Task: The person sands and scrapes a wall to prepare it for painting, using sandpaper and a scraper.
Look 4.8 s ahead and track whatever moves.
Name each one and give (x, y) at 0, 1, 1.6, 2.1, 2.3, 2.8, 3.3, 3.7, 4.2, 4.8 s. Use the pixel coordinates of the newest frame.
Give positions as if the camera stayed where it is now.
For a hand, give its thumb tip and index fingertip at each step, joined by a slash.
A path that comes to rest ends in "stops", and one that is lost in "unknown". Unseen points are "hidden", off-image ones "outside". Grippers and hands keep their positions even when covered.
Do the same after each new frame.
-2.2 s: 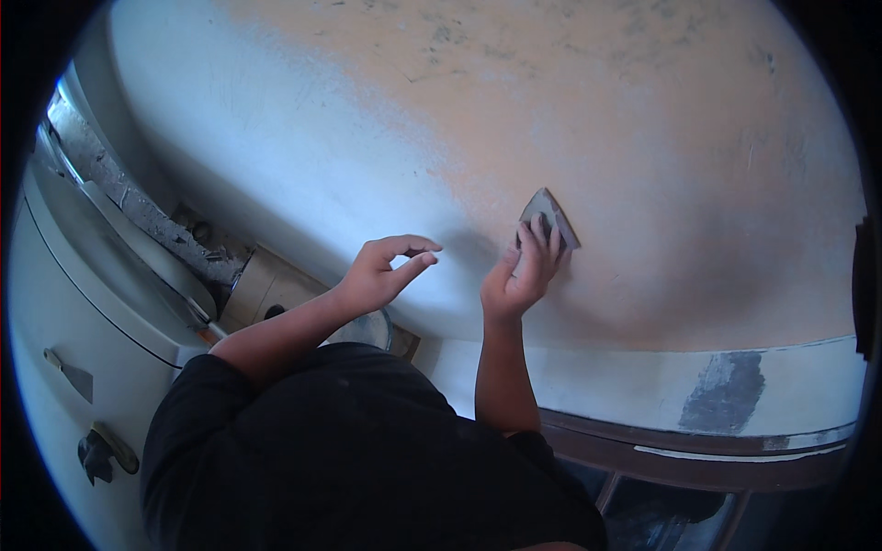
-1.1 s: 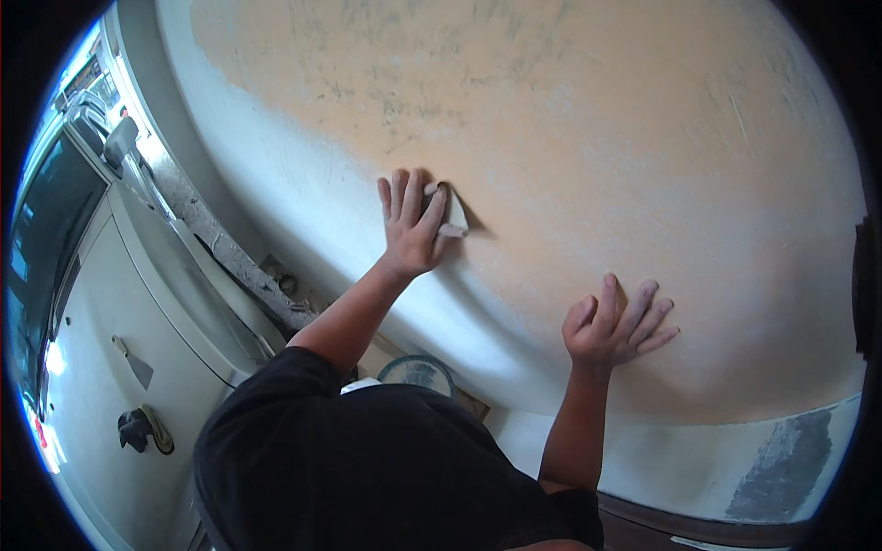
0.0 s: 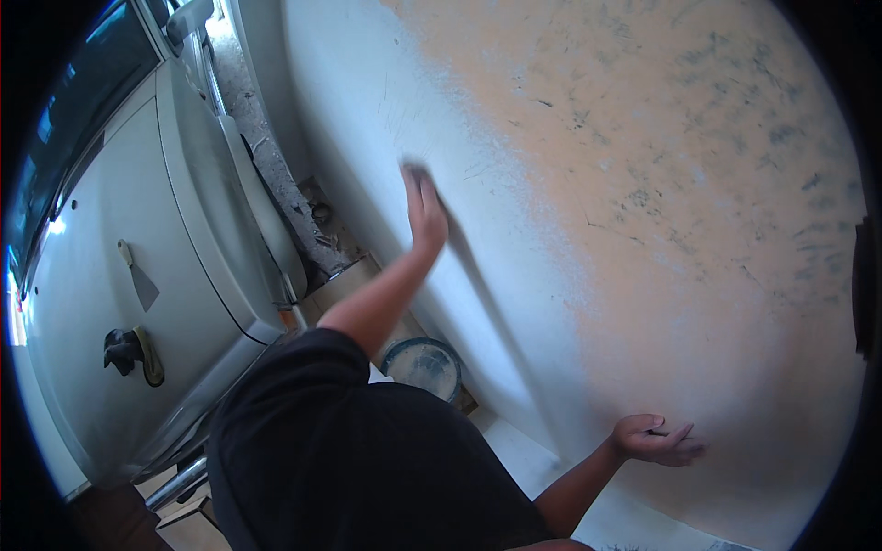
folded brown sandpaper: (416, 174) (371, 46) (372, 49) (381, 52) (467, 212) (491, 221) (484, 201) (448, 117) (495, 354) (489, 405)
left hand: (425, 179)/(407, 162) (379, 50)/(359, 46) (377, 56)/(359, 48) (394, 64)/(376, 51) (484, 231)/(461, 195) (499, 244)/(486, 200) (491, 227)/(481, 187) (468, 137)/(442, 105) (482, 368)/(497, 356) (488, 401)/(492, 389)

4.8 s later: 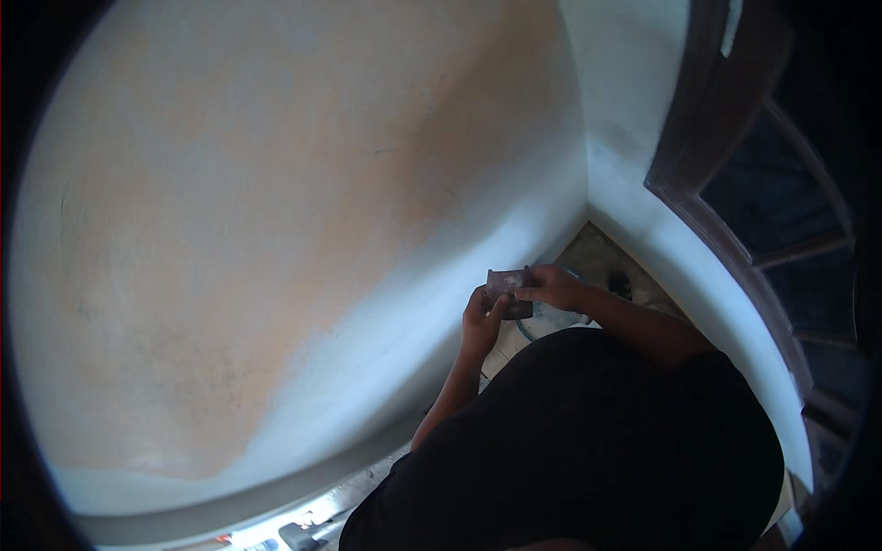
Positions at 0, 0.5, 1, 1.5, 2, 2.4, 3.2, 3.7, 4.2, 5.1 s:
folded brown sandpaper: (510, 292) (528, 260) (544, 197) (552, 176) (559, 153) (572, 149) (569, 130) (551, 98) (544, 37) (566, 160)
left hand: (505, 295)/(498, 288) (510, 300)/(497, 288) (337, 285)/(306, 266) (380, 251)/(360, 232) (358, 249)/(338, 235) (356, 246)/(335, 231) unknown
right hand: (518, 302)/(513, 284) (525, 274)/(520, 263) (538, 200)/(535, 206) (546, 173)/(539, 180) (554, 140)/(549, 154) (557, 149)/(555, 151) (557, 129)/(560, 131) (515, 120)/(538, 109) (494, 86)/(532, 55) (569, 146)/(565, 158)

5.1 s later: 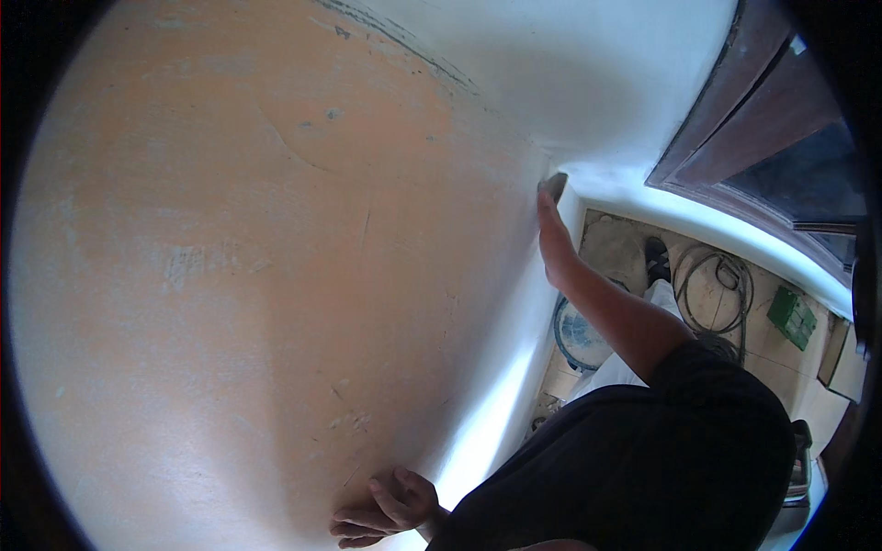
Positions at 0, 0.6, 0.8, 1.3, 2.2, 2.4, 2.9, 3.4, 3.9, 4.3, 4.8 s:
folded brown sandpaper: (554, 187) (574, 178) (579, 173) (570, 170) (549, 150) (564, 161) (560, 177) (538, 206) (556, 222) (567, 191) (557, 295)
right hand: (550, 174)/(548, 181) (555, 168)/(556, 171) (557, 172)/(558, 160) (555, 169)/(556, 170) (537, 158)/(537, 152) (549, 167)/(549, 164) (546, 173)/(548, 164) (524, 214)/(530, 193) (548, 230)/(550, 215) (562, 197)/(557, 186) (554, 293)/(551, 300)

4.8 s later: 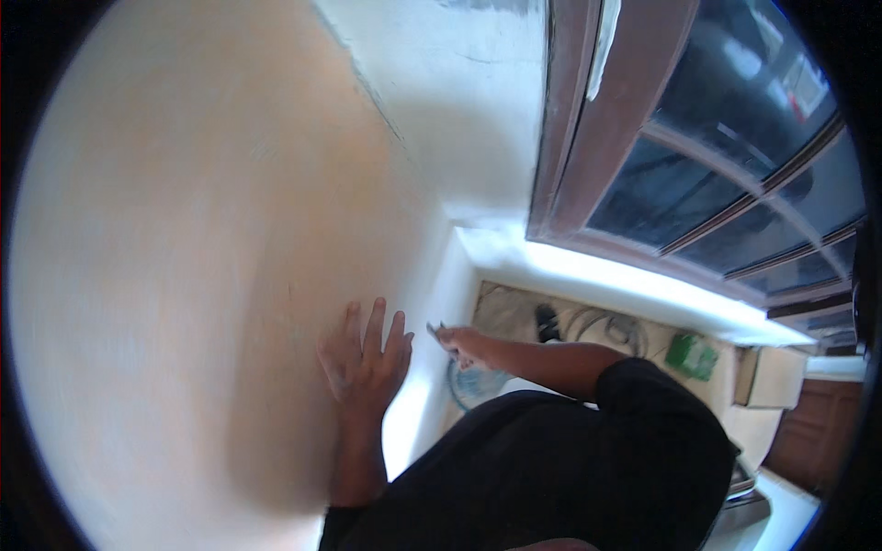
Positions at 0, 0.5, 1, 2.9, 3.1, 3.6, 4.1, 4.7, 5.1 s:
folded brown sandpaper: (441, 337) (549, 316) (506, 330) (377, 490) (364, 457) (342, 524) outside (347, 519) (382, 482)
left hand: (406, 337)/(396, 319) (500, 381)/(489, 348) (496, 329)/(483, 310) (376, 483)/(369, 482) (366, 437)/(353, 461) (341, 529)/(334, 535) (328, 539)/(320, 541) (345, 498)/(339, 517) (384, 476)/(383, 479)
right hand: (438, 335)/(436, 342) (557, 305)/(548, 304) (507, 310)/(498, 326) unknown

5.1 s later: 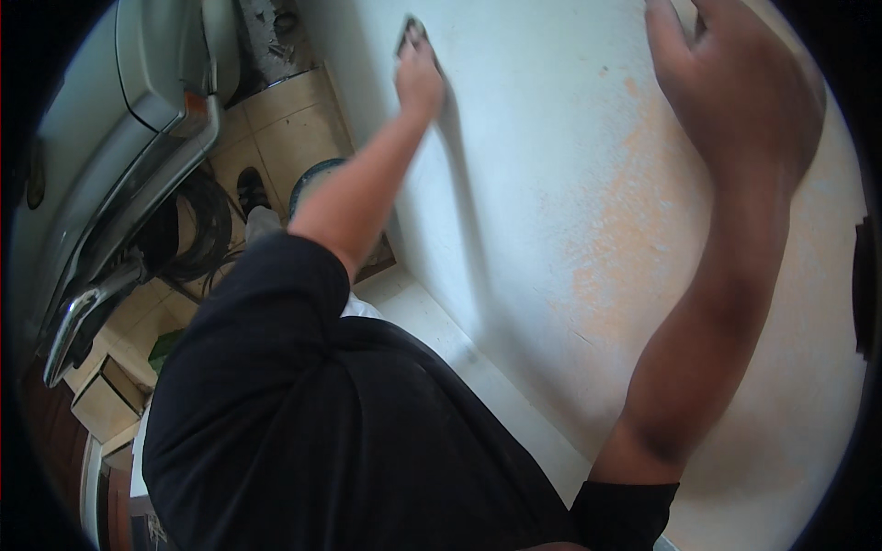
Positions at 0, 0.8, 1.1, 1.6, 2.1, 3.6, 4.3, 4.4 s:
folded brown sandpaper: (415, 36) (405, 92) (370, 64) (358, 2) (382, 119) (324, 280) (322, 293) (316, 281)
left hand: (421, 50)/(413, 38) (415, 100)/(406, 88) (379, 76)/(380, 72) (366, 2)/(370, 12) (369, 91)/(389, 99) (297, 259)/(290, 240) (316, 303)/(319, 274) (310, 289)/(316, 264)
right hand: (671, 1)/(675, 10) (579, 119)/(558, 48) (570, 124)/(548, 48) (570, 115)/(556, 57) (577, 77)/(559, 19) (376, 277)/(379, 274) (351, 277)/(359, 269) (345, 266)/(353, 259)

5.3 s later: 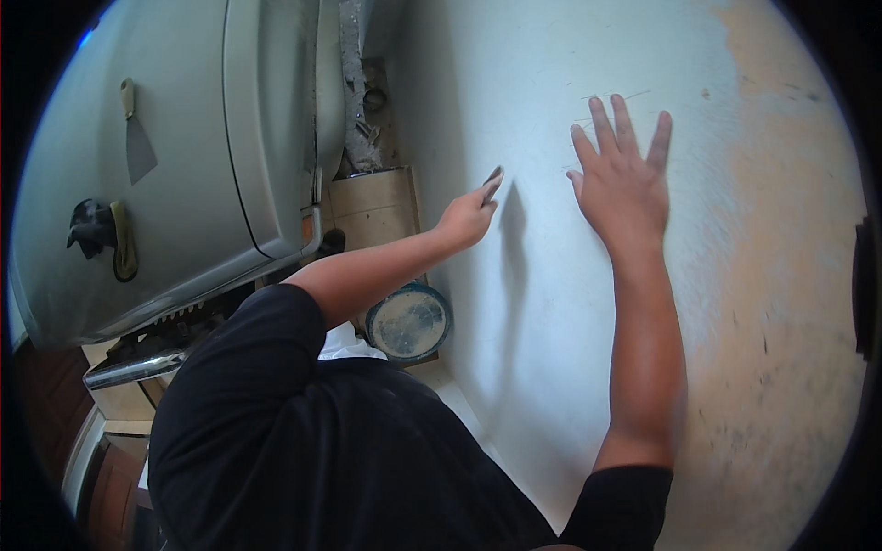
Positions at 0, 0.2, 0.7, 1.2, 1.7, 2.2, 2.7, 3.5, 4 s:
folded brown sandpaper: (492, 185) (479, 95) (470, 54) (538, 98) (529, 133) (533, 118) (530, 99) outside (426, 224)
left hand: (497, 198)/(494, 188) (486, 105)/(489, 111) (483, 67)/(479, 78) (542, 135)/(543, 125) (538, 164)/(545, 131) (555, 159)/(561, 119) (556, 145)/(561, 110) (559, 19)/outside (428, 228)/(431, 218)
right hand: (586, 160)/(587, 125) (581, 156)/(576, 122) (582, 154)/(586, 140) (579, 153)/(568, 94) (543, 165)/(561, 88) (533, 162)/(560, 79) (533, 155)/(564, 72) (535, 155)/(561, 76) (539, 145)/(559, 73)

